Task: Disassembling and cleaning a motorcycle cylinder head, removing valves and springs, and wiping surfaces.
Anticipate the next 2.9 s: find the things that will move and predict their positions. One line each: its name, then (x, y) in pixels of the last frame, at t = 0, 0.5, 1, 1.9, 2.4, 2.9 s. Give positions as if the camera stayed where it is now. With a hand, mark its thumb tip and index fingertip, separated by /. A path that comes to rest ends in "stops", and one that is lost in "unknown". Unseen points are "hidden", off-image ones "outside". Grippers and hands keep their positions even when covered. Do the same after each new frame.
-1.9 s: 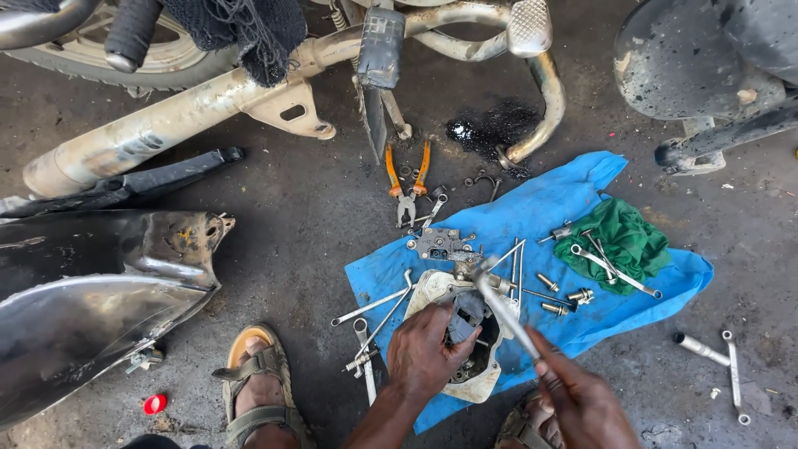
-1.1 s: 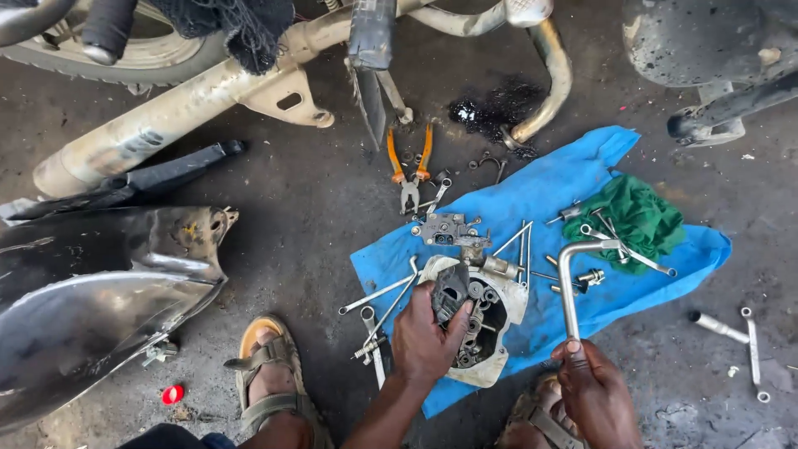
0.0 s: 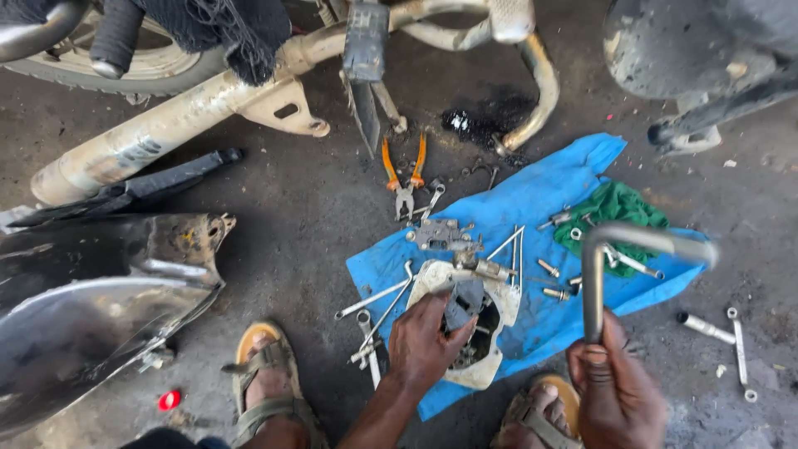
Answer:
L-shaped steel socket wrench: (592, 299) (527, 306) (549, 272) (570, 289) stops
small black block tool: (464, 304) (450, 312) (404, 276) (387, 278) stops
finned metal cylinder head: (470, 324) (470, 324) (470, 324) (466, 305) (468, 308) (468, 313)
left hand: (471, 322)/(453, 286) (468, 316)/(447, 290) (418, 284)/(406, 283) (441, 291)/(417, 271) (441, 295)/(412, 276) (432, 293)/(411, 274)
right hand: (577, 346)/(561, 332) (555, 347)/(555, 317) (564, 302)/(571, 289) (469, 316)/(466, 285) (456, 365)/(449, 326) (506, 315)/(521, 300)

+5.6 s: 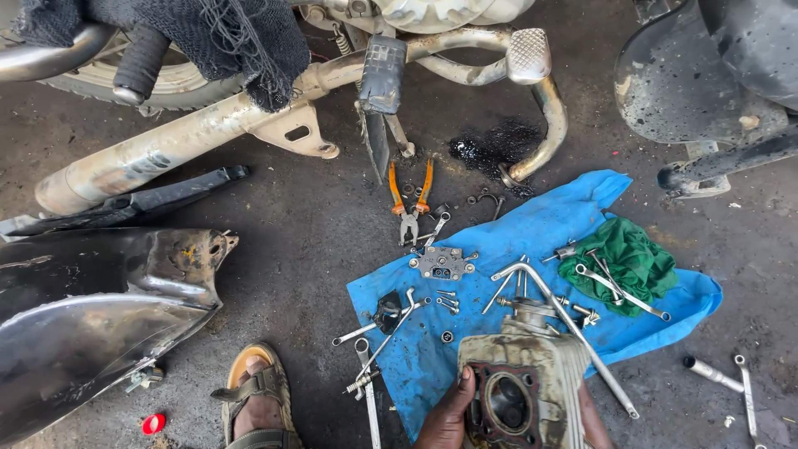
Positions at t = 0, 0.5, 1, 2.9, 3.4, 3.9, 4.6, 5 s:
finned metal cylinder head: (521, 389) (506, 357) (506, 356) (481, 371) stops
dark grey frayed rag: (206, 37) (206, 37) (206, 37) (680, 360) (507, 349) (509, 338) (538, 344) (508, 367)
left hand: (468, 364)/(495, 364) (470, 349)/(453, 341) (491, 339)/(447, 333) (493, 385)/(518, 385) unknown

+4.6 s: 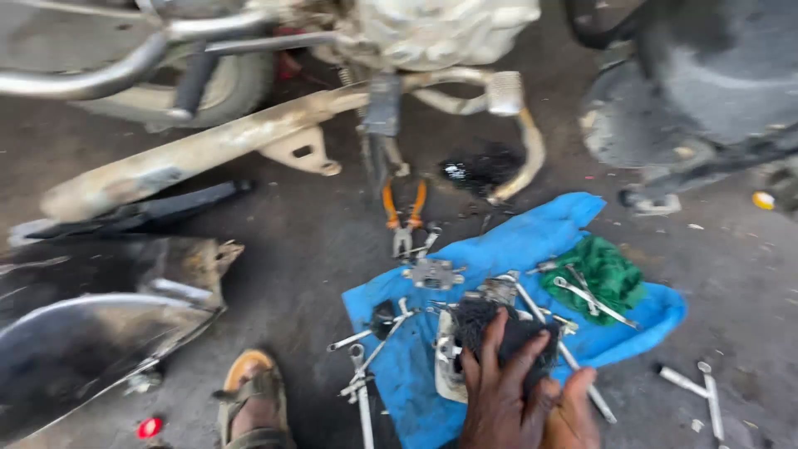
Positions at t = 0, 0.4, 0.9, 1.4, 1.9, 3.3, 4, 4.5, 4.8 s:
dark grey frayed rag: (501, 337) (486, 360) (482, 348) (497, 371) (548, 339) (480, 383) stops
left hand: (549, 391)/(547, 351) (481, 339)/(475, 343) (423, 320)/(451, 326) (465, 350)/(511, 342) (438, 342)/(535, 348) (462, 415)/(440, 323) (453, 390)/(443, 324) (463, 417)/(443, 324) (460, 418)/(442, 324)
right hand: (577, 401)/(487, 344) (561, 398)/(463, 364) (458, 399)/(448, 341) (504, 341)/(495, 352) (562, 312)/(563, 313) (478, 411)/(467, 370) (467, 397)/(473, 367) (479, 396)/(471, 358) (480, 396)/(479, 352)

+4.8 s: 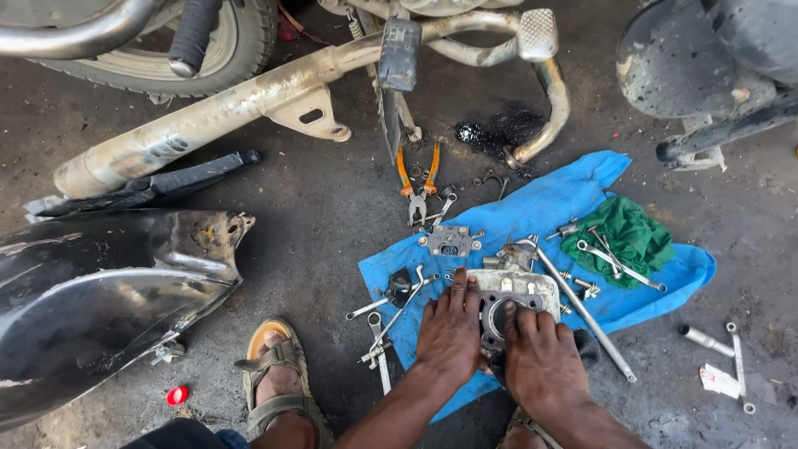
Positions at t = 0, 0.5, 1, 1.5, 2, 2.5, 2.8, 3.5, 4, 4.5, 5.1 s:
dark grey frayed rag: (507, 343) (512, 376) (509, 369) (501, 366) (510, 346) (512, 337) (513, 364) (500, 365) (517, 355) (494, 381) (524, 378)
left hand: (489, 370)/(472, 279) (484, 362)/(470, 280) (488, 364)/(471, 280) (487, 355)/(474, 281) (492, 371)/(470, 279) (487, 364)/(471, 280) (485, 357)/(473, 281) (472, 350)/(471, 281) (495, 370)/(471, 280) (468, 345)/(471, 281) (492, 369)/(471, 280)
right hand: (509, 350)/(508, 307) (507, 363)/(509, 343) (504, 365)/(497, 326) (495, 365)/(497, 323) (515, 356)/(501, 315) (509, 363)/(516, 324) (510, 366)/(513, 319) (503, 350)/(505, 342) (526, 362)/(517, 321) (500, 358)/(498, 321) (522, 360)/(506, 337)

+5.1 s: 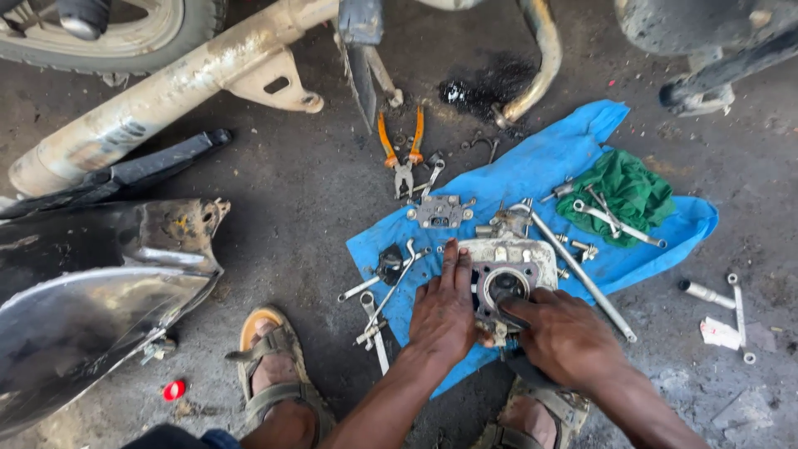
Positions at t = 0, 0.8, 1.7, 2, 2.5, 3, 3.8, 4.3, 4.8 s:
finned metal cylinder head: (506, 282) (504, 287) (561, 301) (594, 294) (593, 298) (569, 300) (583, 306) (591, 289) (565, 268)
dark grey frayed rag: (524, 349) (570, 339) (617, 366) (656, 369) (685, 374) (699, 389) (728, 382) (753, 352) (665, 335)
left hand: (490, 343)/(463, 252) (491, 324)/(447, 251) (522, 281)/(497, 245) (553, 297)/(533, 229) (539, 295)/(505, 227) (487, 268)/(465, 234) (485, 266)/(470, 234) (483, 264)/(467, 228) (507, 269)/(473, 236)
right hand: (521, 331)/(504, 308) (573, 292)/(569, 304) (614, 315)/(588, 293) (662, 311)/(623, 278) (679, 311)/(638, 279) (671, 302)/(632, 284) (693, 346)/(680, 298) (697, 351)/(679, 327) (614, 325)/(645, 325)

